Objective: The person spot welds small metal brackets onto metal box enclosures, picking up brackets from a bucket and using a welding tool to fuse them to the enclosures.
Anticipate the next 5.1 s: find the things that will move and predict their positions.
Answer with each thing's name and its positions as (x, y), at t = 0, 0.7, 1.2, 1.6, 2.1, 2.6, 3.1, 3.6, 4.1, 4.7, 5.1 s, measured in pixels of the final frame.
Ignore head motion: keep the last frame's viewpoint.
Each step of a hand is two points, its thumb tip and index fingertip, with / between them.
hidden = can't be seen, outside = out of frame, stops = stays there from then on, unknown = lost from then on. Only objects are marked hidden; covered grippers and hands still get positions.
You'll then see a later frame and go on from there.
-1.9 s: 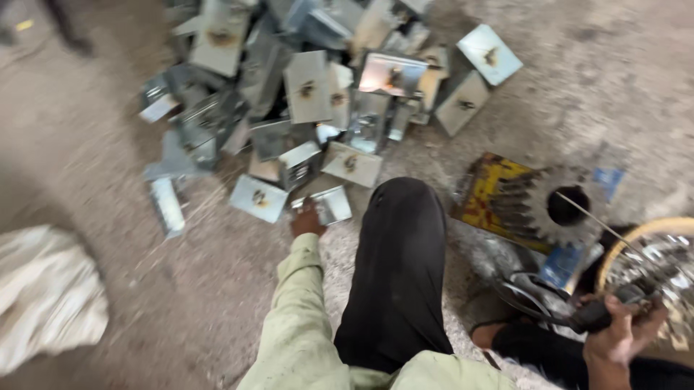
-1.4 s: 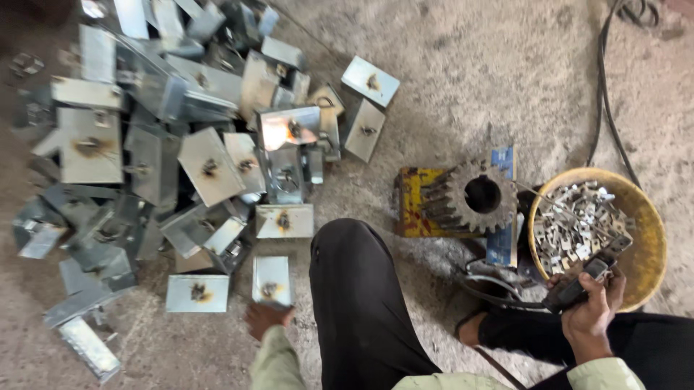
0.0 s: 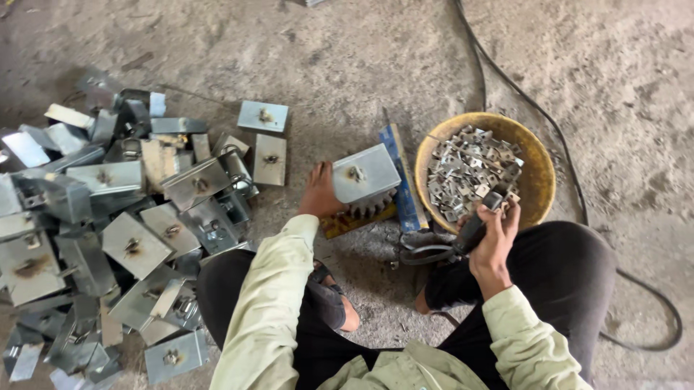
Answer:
welding electrode holder: (485, 214) (557, 209) (591, 209) (589, 206) (575, 210) (546, 205) (438, 210) (420, 212) (422, 207) (407, 230) (405, 237)
small metal bracket: hidden hidden hidden hidden (439, 175) (427, 181) (308, 221) (331, 207) (334, 204) (340, 206) (340, 204)
left hand: (348, 205)/(330, 161) (460, 206)/(467, 176) (473, 224)/(495, 203) (450, 207)/(457, 197) (447, 180)/(446, 171) (436, 183)/(432, 181) (315, 216)/(310, 211) (338, 204)/(335, 208) (336, 203)/(341, 211) (339, 203)/(348, 210) (339, 203)/(348, 211)
right hand: (482, 210)/(498, 195) (555, 212)/(576, 192) (592, 213)/(599, 196) (594, 206)/(595, 192) (580, 206)/(585, 194) (543, 203)/(565, 182) (414, 215)/(447, 187) (400, 225)/(428, 197) (406, 223)/(437, 192) (391, 248)/(416, 219) (390, 256)/(412, 225)

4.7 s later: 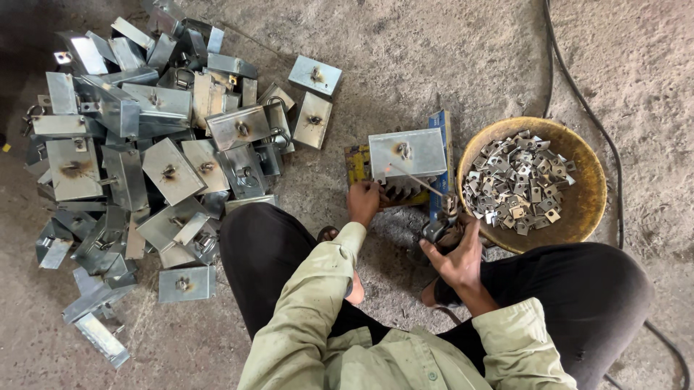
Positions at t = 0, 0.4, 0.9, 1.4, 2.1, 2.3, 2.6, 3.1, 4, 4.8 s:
welding electrode holder: (446, 225) (441, 232) (437, 232) (434, 236) (427, 237) (424, 237) (424, 236) (478, 220) (498, 217) (470, 213)
metal box enclosure: (407, 154) (407, 154) (407, 154) (407, 154) (407, 154) (407, 154) (407, 154) (407, 154) (390, 163) (385, 150)
small metal bracket: (375, 184) (377, 183) hidden hidden hidden (366, 184) (367, 183) (379, 185) (381, 195) (420, 154)
left hand: (375, 182)/(382, 190) (376, 181)/(382, 191) (375, 182)/(380, 192) (374, 187)/(380, 192) (375, 182)/(381, 189) (375, 181)/(380, 188) (374, 181)/(379, 186) (377, 183)/(383, 186) (348, 159)/(357, 162) (385, 179)/(385, 170)
right hand: (425, 239)/(457, 217) (420, 246)/(451, 222) (417, 248)/(445, 224) (413, 251)/(441, 226) (411, 252)/(439, 221) (409, 252)/(432, 220) (410, 250)/(433, 219) (454, 227)/(495, 212) (489, 215)/(517, 209) (448, 227)/(487, 201)

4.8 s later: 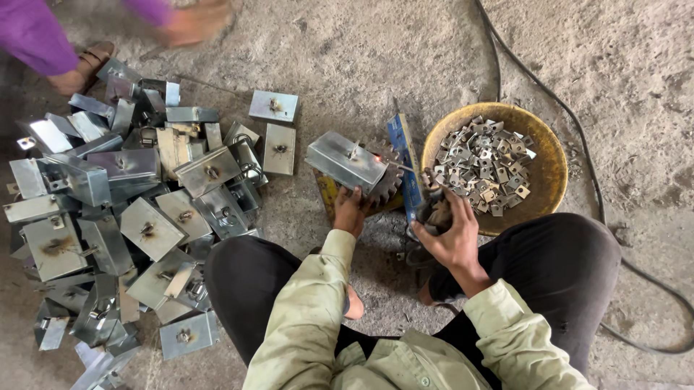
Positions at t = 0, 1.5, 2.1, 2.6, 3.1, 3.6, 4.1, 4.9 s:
welding electrode holder: (435, 206) (422, 208) (423, 209) (477, 197) (533, 188) (547, 181) (526, 183) (439, 209)
metal box enclosure: (347, 163) (344, 160) (345, 160) (352, 165) (380, 161) stops
small metal bracket: (382, 158) hidden hidden (389, 152) (405, 137) stops
small metal bracket: hidden hidden hidden hidden hidden (429, 169) (443, 176) (349, 194)
left hand: (357, 189)/(355, 180) (355, 190)/(359, 185) (355, 189)/(356, 183) (369, 191)/(372, 193) (437, 192)/(431, 199) (439, 185)/(448, 173) (446, 176)/(445, 171) (343, 194)/(342, 194)
right hand: (418, 224)/(448, 190) (408, 223)/(433, 184) (410, 224)/(436, 186) (469, 193)/(491, 174) (530, 180)/(538, 171) (543, 177)/(549, 170) (522, 181)/(537, 168) (417, 215)/(448, 194)

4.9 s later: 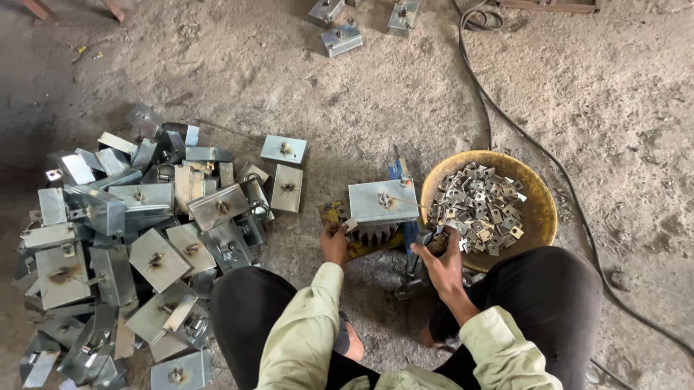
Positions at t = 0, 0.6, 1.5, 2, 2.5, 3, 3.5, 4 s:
welding electrode holder: (434, 241) (434, 232) (403, 259) (400, 261) (403, 260) (401, 257) stops
right hand: (414, 245)/(442, 227) (419, 236)/(436, 219) (390, 277)/(408, 240) (389, 274)/(406, 240) (390, 275)/(406, 239) (389, 274)/(408, 239) (388, 274)/(403, 241) (386, 274)/(396, 243)

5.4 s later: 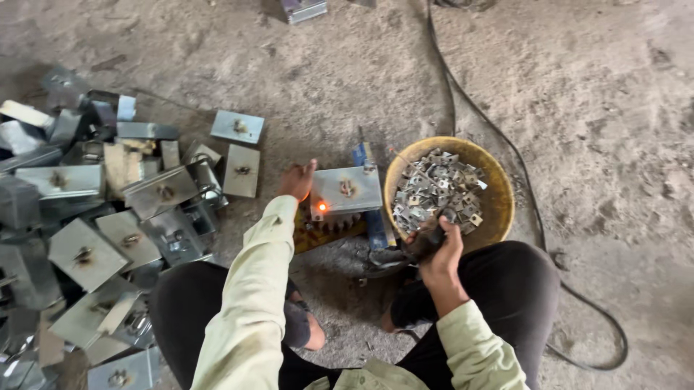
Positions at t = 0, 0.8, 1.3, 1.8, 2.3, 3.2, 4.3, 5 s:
welding electrode holder: (427, 238) (427, 227) (401, 220) (395, 228) (391, 230) (398, 227) (453, 237) (415, 204)
metal box enclosure: (346, 191) (342, 187) (324, 178) (325, 176) (324, 176) (335, 169) (319, 71) (319, 71)
metal box enclosure: (125, 317) (125, 317) (125, 317) (125, 317) (125, 317) (125, 317) (125, 317) (157, 325)
small metal bracket: (369, 168) (334, 151) (293, 155) (298, 152) hidden hidden hidden hidden
small metal bracket: (319, 214) (357, 223) (358, 184) (361, 183) hidden hidden hidden hidden
left hand: (313, 162)/(310, 168) (311, 205)/(318, 204) (324, 204)/(324, 204) (327, 204)/(327, 202) (328, 204)/(325, 200) (329, 207)/(326, 199) (264, 146)/(215, 106) (182, 329)/(168, 334)
right hand: (445, 219)/(431, 220) (431, 211)/(432, 210) (382, 238)/(414, 202) (380, 245)/(403, 207) (380, 247)/(401, 208) (386, 239)/(401, 207) (449, 223)/(466, 209) (409, 197)/(417, 179)

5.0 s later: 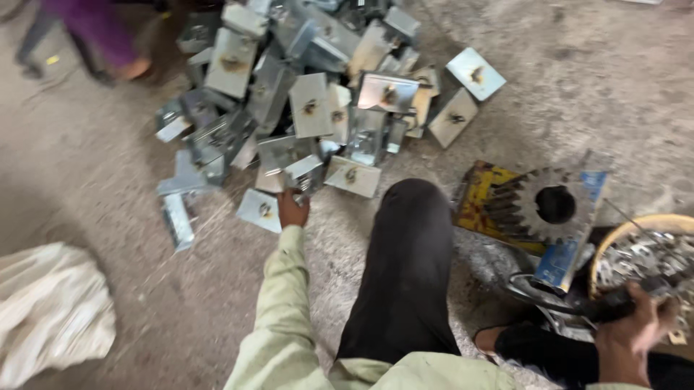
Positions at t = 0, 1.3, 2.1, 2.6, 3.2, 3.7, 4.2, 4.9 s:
welding electrode holder: (623, 301) outside outside (689, 323) outside outside outside (610, 281)
metal box enclosure: (305, 175) (271, 250) (484, 313) (569, 197) (596, 206) stops
small metal bracket: hidden hidden hidden hidden hidden (582, 251) (539, 246) (512, 212)
left hand: (310, 193)/(298, 187) (255, 227)/(238, 225) (449, 252)/(424, 218) (529, 161)/(537, 142) (572, 244)/(583, 236) (570, 267)/(573, 265) (544, 257)/(551, 246) (511, 214)/(509, 219)
right hand: (628, 291)/(653, 284) outside outside (682, 314)/outside outside outside outside (584, 274)/(612, 272)

